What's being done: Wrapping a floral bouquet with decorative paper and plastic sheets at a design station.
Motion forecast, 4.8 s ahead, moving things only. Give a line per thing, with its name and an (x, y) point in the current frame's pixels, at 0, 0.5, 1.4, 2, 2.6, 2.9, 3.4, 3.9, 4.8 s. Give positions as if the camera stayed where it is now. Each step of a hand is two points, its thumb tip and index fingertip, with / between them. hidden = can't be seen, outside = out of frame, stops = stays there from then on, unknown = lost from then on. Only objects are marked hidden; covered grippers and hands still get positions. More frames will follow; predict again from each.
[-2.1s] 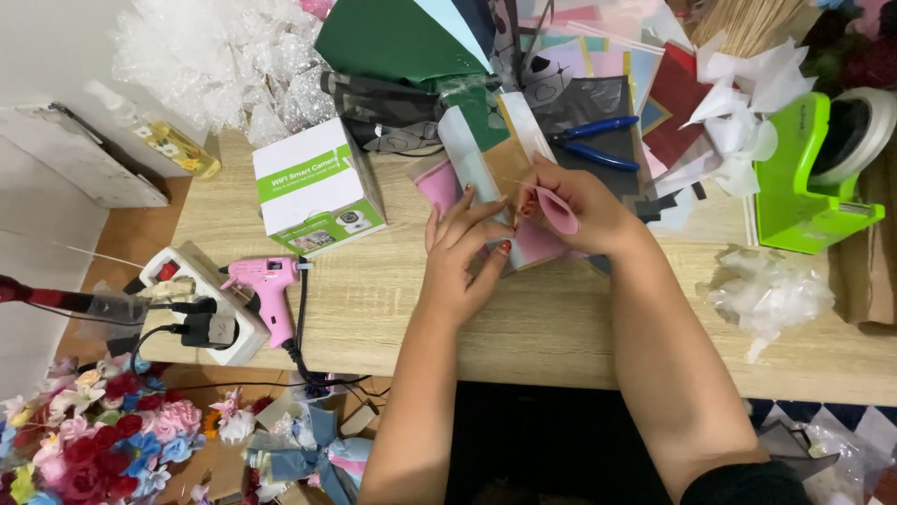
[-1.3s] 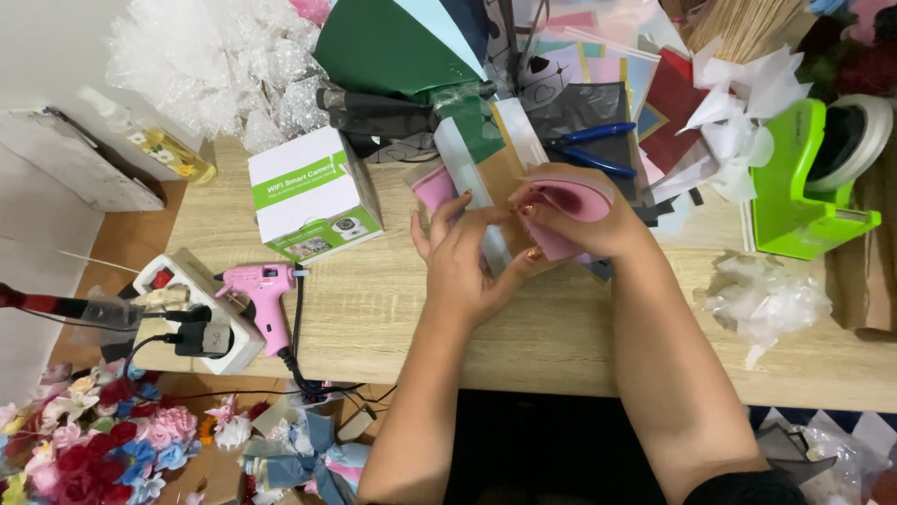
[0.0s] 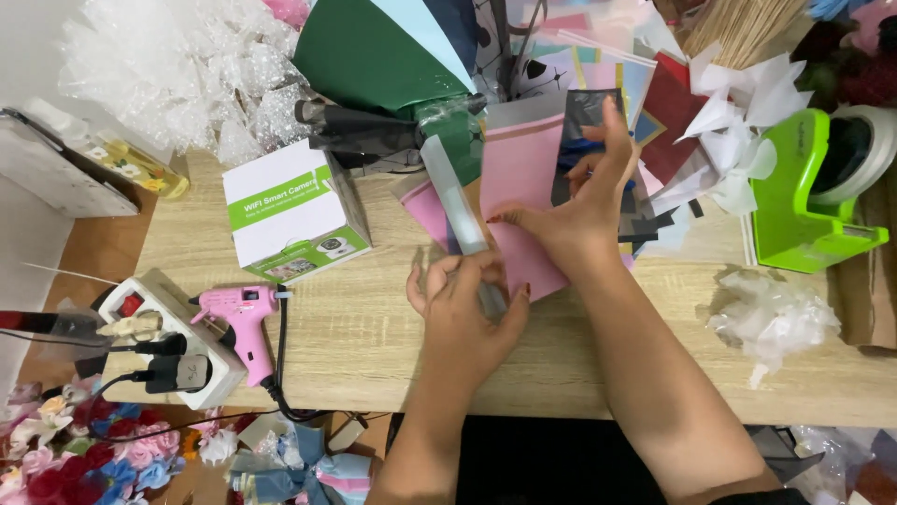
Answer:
pink wrapping sheet with gold stripe: (521, 203) (534, 189) (519, 193) (531, 195) (527, 194) (529, 190) (529, 196) (510, 192) (517, 205)
small piece of clear tape: hidden hidden hidden hidden hidden hidden hidden (517, 258) (530, 237)
left hand: (524, 293)/(503, 261) (520, 290)/(506, 252) (533, 293)/(520, 245) (529, 293)/(516, 293) (524, 292)/(523, 300) (516, 286)/(518, 300) (512, 284)/(507, 297) (522, 271)/(503, 272) (504, 281)/(491, 274)
right hand: (491, 207)/(611, 103) (515, 283)/(512, 241) (525, 281)/(523, 259) (525, 264)/(525, 264) (522, 268)/(528, 264) (519, 263)/(523, 258) (528, 265)/(528, 256) (522, 260)/(515, 248) (550, 230)/(539, 217)

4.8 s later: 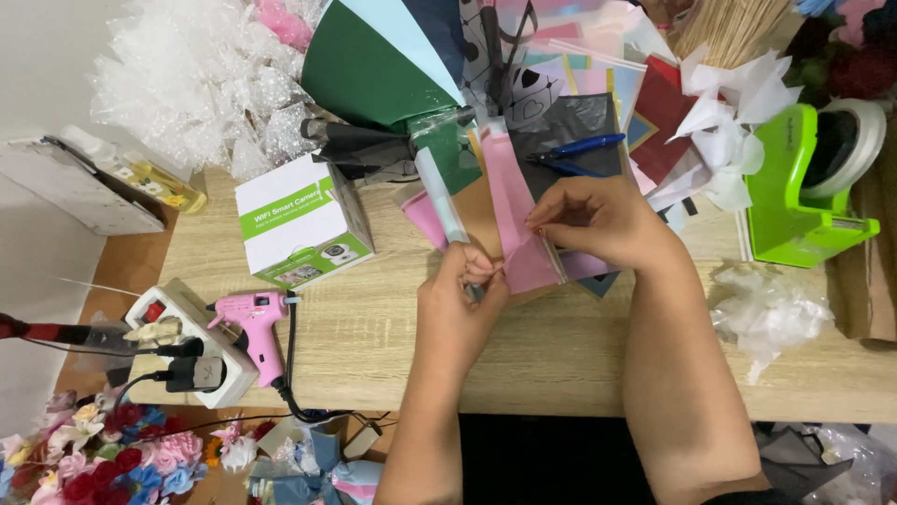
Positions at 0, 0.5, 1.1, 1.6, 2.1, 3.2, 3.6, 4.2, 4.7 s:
pink wrapping sheet with gold stripe: (514, 208) (507, 207) (481, 198) (481, 198) (481, 198) (481, 198) (504, 223) (506, 219) (514, 200)
small piece of clear tape: (523, 237) (544, 190) (590, 180) hidden hidden hidden hidden hidden hidden
left hand: (499, 280)/(486, 273) (498, 284)/(487, 277) (640, 283)/(605, 256) (761, 330)/(838, 290) (732, 327)/(755, 299) (573, 226)/(556, 190) (468, 183)/(427, 159) (497, 201)/(476, 181) (505, 202)/(478, 216)
right hand: (542, 230)/(530, 218) (562, 198)/(554, 185) (604, 198)/(604, 176) (801, 310)/(811, 302) (800, 343)/(771, 326) (695, 276)/(707, 257) (505, 206)/(527, 155) (514, 198)/(520, 170) (537, 178)/(534, 170)

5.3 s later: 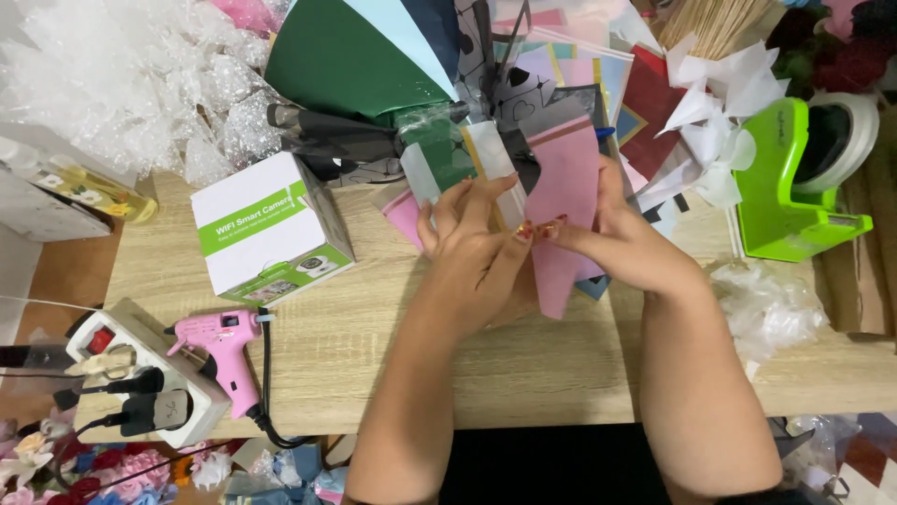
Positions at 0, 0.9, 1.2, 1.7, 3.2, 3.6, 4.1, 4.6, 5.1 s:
pink wrapping sheet with gold stripe: (563, 203) (576, 199) (570, 199) (576, 198) (606, 172) (600, 161) (525, 173) (503, 167) (600, 161)
left hand: (526, 236)/(527, 257) (522, 234)/(516, 213) (522, 235)/(516, 213) (527, 240)/(518, 212) (519, 214)/(530, 205) (546, 230)/(541, 229) (519, 210)/(518, 216) (503, 199)/(511, 226) (549, 233)/(539, 226)
right hand: (555, 223)/(576, 162) (557, 240)/(580, 168) (542, 239)/(584, 160) (557, 250)/(585, 170) (564, 235)/(589, 161) (548, 235)/(596, 137) (521, 256)/(533, 189) (537, 232)/(526, 215) (557, 205)/(557, 213)

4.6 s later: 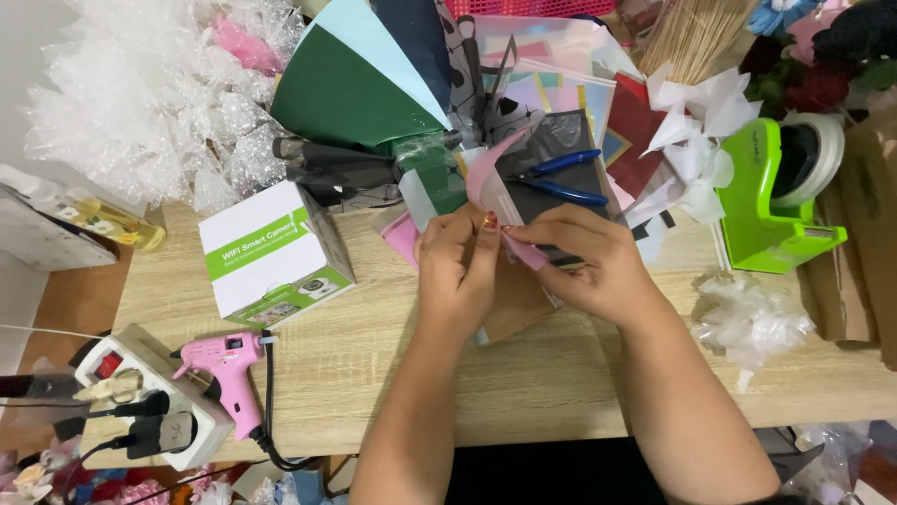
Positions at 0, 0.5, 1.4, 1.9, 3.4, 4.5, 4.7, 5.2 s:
pink wrapping sheet with gold stripe: (491, 189) (582, 181) (600, 187) (599, 194) (574, 179) (570, 192) (576, 188) (576, 186)
left hand: (490, 219)/(499, 244) (535, 250)/(525, 244) (524, 233)/(519, 234) (518, 228)/(515, 233) (511, 219)/(498, 221) (500, 220)/(496, 223) (496, 216)/(492, 221) (475, 212)/(475, 213)
right hand: (522, 249)/(511, 234) (542, 224)/(543, 232) (545, 219)/(539, 208) (539, 223)/(537, 201) (527, 214)/(528, 217) (523, 222)/(530, 207) (521, 220)/(533, 204) (535, 213)/(543, 196)

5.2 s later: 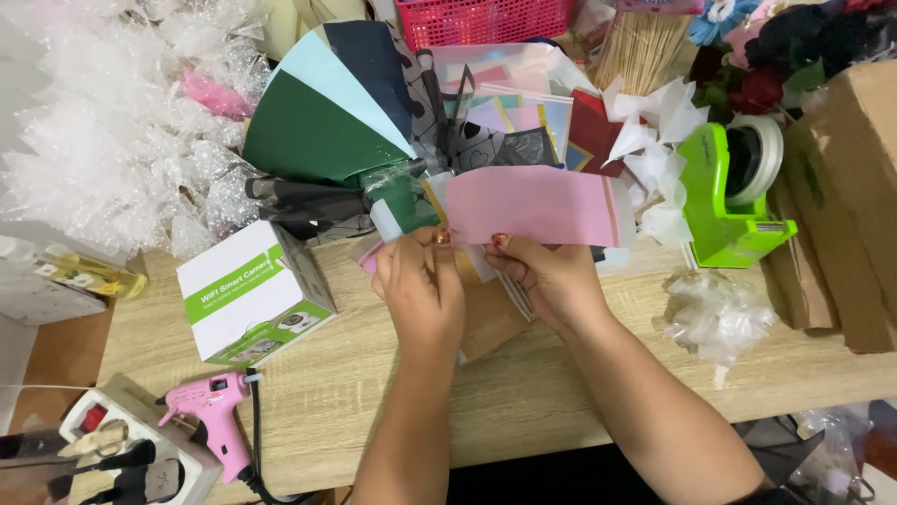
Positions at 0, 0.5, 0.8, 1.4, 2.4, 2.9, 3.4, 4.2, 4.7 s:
pink wrapping sheet with gold stripe: (535, 206) (540, 201) (551, 218) (548, 212) (543, 216) (542, 188) (442, 212) (530, 236) (666, 223)
left hand: (440, 240)/(442, 240) (455, 237)/(454, 237) (454, 239)/(445, 234) (438, 242)/(440, 244) (472, 249)/(470, 248) (494, 268)/(492, 230) (481, 260)/(449, 206) (609, 319)/(538, 227) (712, 302)/(690, 251)
right hand: (500, 235)/(507, 217) (497, 237)/(507, 216) (507, 233)/(511, 217) (514, 233)/(523, 214) (493, 234)/(510, 211) (516, 230)/(517, 207) (482, 258)/(473, 238) (592, 301)/(598, 286) (716, 310)/(708, 303)

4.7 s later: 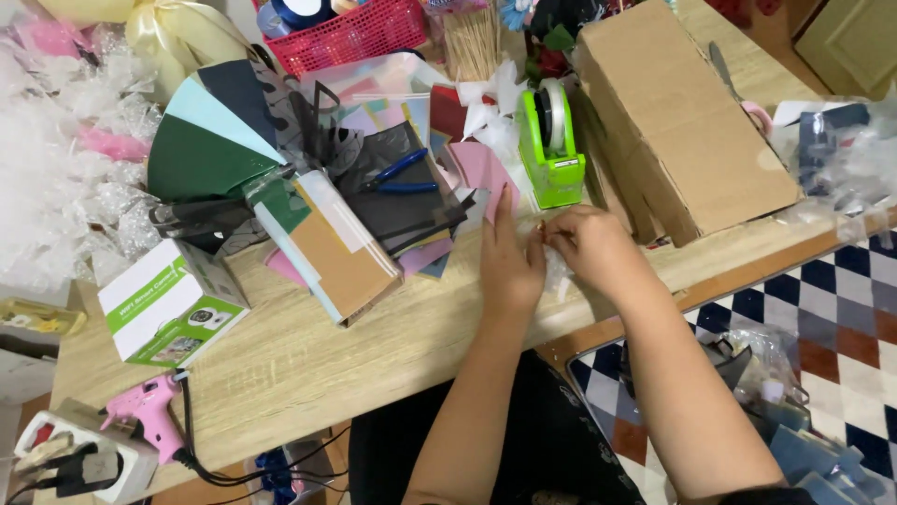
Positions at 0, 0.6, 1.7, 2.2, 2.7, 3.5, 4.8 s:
pink wrapping sheet with gold stripe: (484, 171) (449, 194) (324, 211) (395, 162) (374, 176) (360, 185) (367, 155)
bouquet wrap of fanned colored sheets on cardboard base: (285, 199) (285, 199) (285, 199) (288, 198) (269, 171) (195, 182) (284, 181)
blue-handled pliers: (399, 175) (399, 175) (399, 175) (399, 175) (399, 175) (399, 175) (421, 173)
left hand: (538, 228)/(506, 189) (467, 215)/(453, 187) (304, 218)/(302, 229) (301, 222)/(276, 233) (277, 223)/(260, 206) (213, 226)/(214, 208) (306, 232)/(312, 220)
right hand: (552, 236)/(546, 232) (537, 272)/(541, 223) (355, 208)/(342, 172) (411, 163)/(419, 138) (379, 183)/(371, 175) (381, 196)/(368, 184) (393, 198)/(370, 180)

